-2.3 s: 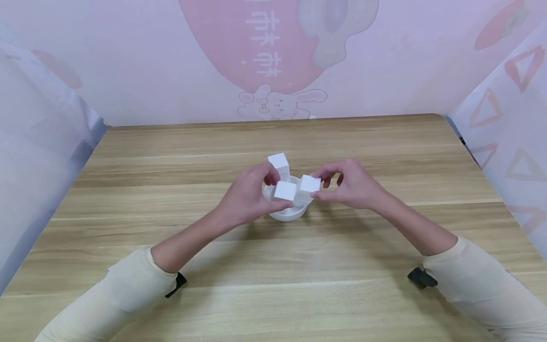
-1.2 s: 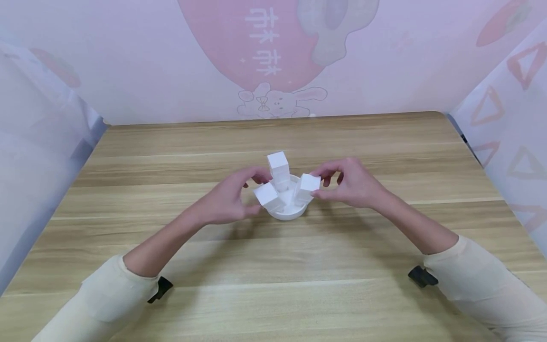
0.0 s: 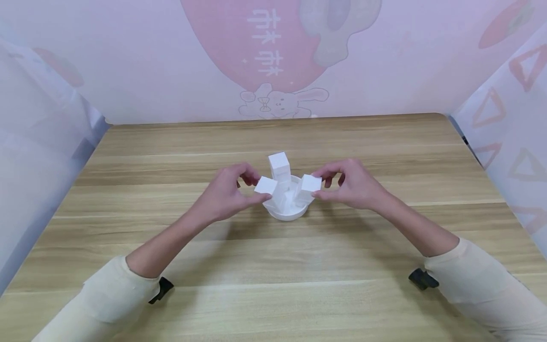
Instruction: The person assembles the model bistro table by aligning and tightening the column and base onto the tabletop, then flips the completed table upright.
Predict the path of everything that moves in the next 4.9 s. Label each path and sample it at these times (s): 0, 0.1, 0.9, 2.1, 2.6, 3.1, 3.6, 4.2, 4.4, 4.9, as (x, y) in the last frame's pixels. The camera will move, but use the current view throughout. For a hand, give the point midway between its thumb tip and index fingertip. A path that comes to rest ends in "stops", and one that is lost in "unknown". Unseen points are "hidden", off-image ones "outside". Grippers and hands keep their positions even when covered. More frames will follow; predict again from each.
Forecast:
white square table leg: (270, 194) (271, 193) (275, 192) (281, 193) (282, 198) (279, 199) (273, 199) stops
left hand: (255, 191) (256, 191) (262, 186) (272, 191) (275, 197) (270, 199) (262, 197) (263, 196) (263, 196) (253, 201)

